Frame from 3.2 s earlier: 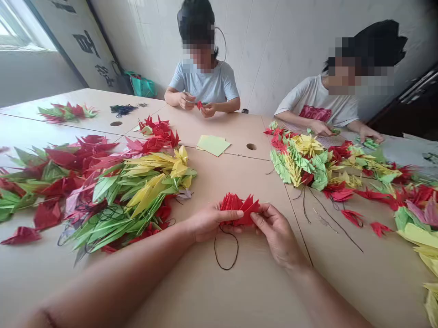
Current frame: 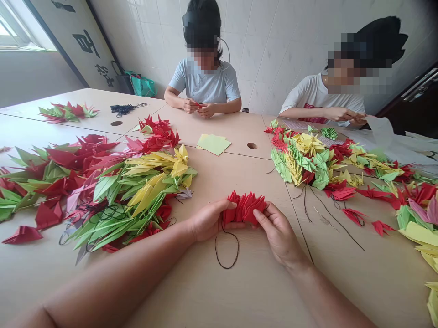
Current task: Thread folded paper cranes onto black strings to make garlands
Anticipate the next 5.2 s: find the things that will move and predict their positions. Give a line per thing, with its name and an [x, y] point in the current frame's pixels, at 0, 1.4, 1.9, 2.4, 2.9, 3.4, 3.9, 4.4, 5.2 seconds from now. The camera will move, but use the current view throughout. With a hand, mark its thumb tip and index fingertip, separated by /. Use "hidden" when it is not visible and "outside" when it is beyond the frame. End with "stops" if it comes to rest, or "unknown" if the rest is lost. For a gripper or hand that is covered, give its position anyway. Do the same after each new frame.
left hand: [239, 205]/[250, 203] [237, 197]/[249, 199] [236, 194]/[242, 206] [242, 199]/[246, 200] [239, 200]/[242, 202] [237, 198]/[240, 199] [237, 199]/[241, 200] [237, 198]/[241, 199] [241, 199]/[242, 205]
right hand: [254, 208]/[250, 207] [245, 217]/[243, 211] [245, 218]/[242, 216] [250, 213]/[247, 211] [247, 215]/[246, 216] [246, 216]/[243, 213] [245, 218]/[243, 214] [248, 216]/[247, 217] [250, 212]/[249, 209]

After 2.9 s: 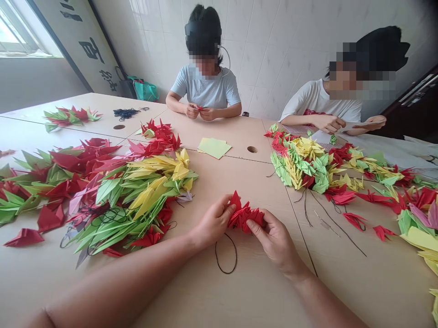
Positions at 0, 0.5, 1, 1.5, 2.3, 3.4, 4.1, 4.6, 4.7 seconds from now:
left hand: [240, 203]/[243, 206] [237, 201]/[241, 202] [237, 203]/[241, 204] [237, 202]/[241, 202] [242, 202]/[242, 209] [243, 208]/[245, 205] [247, 211]/[246, 208] stops
right hand: [247, 219]/[246, 220] [246, 220]/[244, 216] [246, 222]/[243, 218] [248, 220]/[247, 221] [250, 216]/[249, 213] [258, 211]/[251, 212] [250, 216]/[250, 207] stops

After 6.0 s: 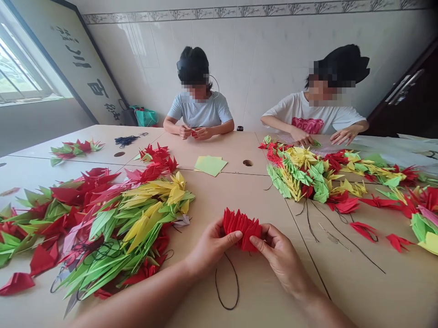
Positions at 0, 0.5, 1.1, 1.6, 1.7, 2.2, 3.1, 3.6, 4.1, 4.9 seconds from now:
red paper crane garland on black string: [242, 228] [242, 228] [244, 232] [247, 233] [248, 232] [247, 235] [250, 239] [248, 242] [246, 242] [255, 249]
left hand: [242, 230]/[244, 225] [238, 225]/[240, 222] [232, 220]/[243, 219] [235, 224]/[244, 226] [234, 223]/[244, 225] [237, 226]/[248, 233] [251, 247]/[248, 244] [239, 248]/[246, 243] [240, 250]/[243, 244] [257, 263]/[252, 250]
right hand: [250, 233]/[248, 233] [253, 234]/[251, 230] [252, 237]/[246, 232] [253, 236]/[248, 230] [254, 235]/[249, 229] [250, 240]/[247, 238] [246, 240]/[238, 231] [243, 244]/[237, 229] [243, 244]/[237, 230] [247, 244]/[249, 253]

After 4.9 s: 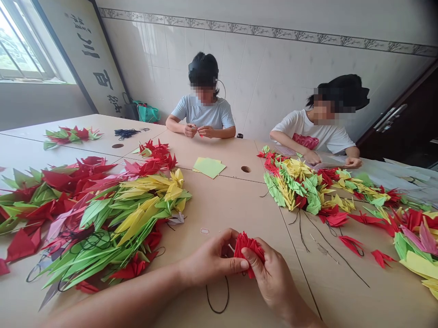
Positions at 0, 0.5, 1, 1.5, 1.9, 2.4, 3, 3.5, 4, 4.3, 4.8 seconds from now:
red paper crane garland on black string: [249, 252] [255, 239] [238, 264] [243, 293] [238, 295] [245, 276] [250, 282] [255, 276] [246, 278] [229, 272] [243, 265]
left hand: [251, 265]/[245, 253] [248, 253]/[249, 241] [225, 214]/[225, 234] [239, 239]/[236, 251] [235, 237]/[234, 233] [236, 239]/[234, 238] [239, 247]/[237, 246] [216, 227]/[248, 235] [233, 275]/[256, 278] [237, 259]/[235, 275] [235, 275]/[239, 284]
right hand: [241, 246]/[242, 256] [257, 232]/[249, 235] [275, 226]/[246, 227] [250, 240]/[239, 230] [233, 236]/[226, 239] [236, 218]/[234, 223] [273, 197]/[275, 204] [311, 192]/[309, 192] [304, 190]/[301, 192] [308, 188]/[305, 191] [371, 176]/[388, 187]

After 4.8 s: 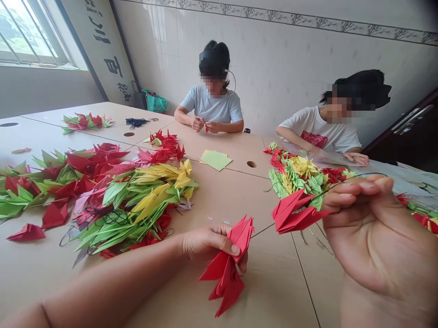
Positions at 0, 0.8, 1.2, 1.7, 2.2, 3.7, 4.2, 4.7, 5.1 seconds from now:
red paper crane garland on black string: [246, 244] [234, 273] [231, 283] [228, 276] [229, 268] [258, 258] [241, 213] [237, 222] [235, 222]
left hand: [237, 253]/[241, 262] [234, 234]/[250, 244] [235, 247]/[245, 249] [240, 239]/[238, 237] [236, 230]/[249, 228] [244, 260]/[249, 260] [235, 224]/[238, 217] [230, 209]/[233, 207] [229, 207]/[233, 209]
right hand: [373, 173]/[388, 183] [275, 191]/[276, 200] [277, 188]/[279, 196] [331, 176]/[336, 184] [355, 174]/[360, 183] unknown

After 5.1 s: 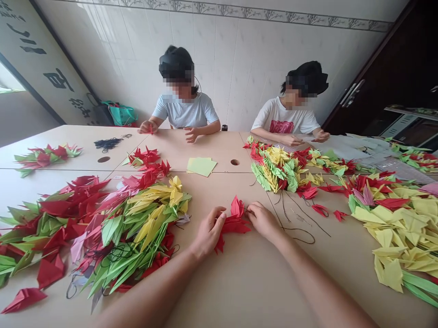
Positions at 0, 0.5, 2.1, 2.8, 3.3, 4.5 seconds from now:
red paper crane garland on black string: [233, 221] [249, 242] [253, 164] stops
yellow paper crane garland: [159, 213] [159, 213] [159, 213] [159, 213] [159, 213] [164, 205]
left hand: [225, 213]/[228, 212] [223, 212]/[227, 214] [224, 213]/[228, 218] [226, 216]/[229, 220] [225, 230]/[226, 216] [163, 196]/[165, 194]
right hand: [248, 213]/[246, 217] [300, 256]/[307, 271] [275, 176]/[275, 175] [303, 231]/[303, 225] [274, 271]/[271, 250] [277, 277]/[273, 254]

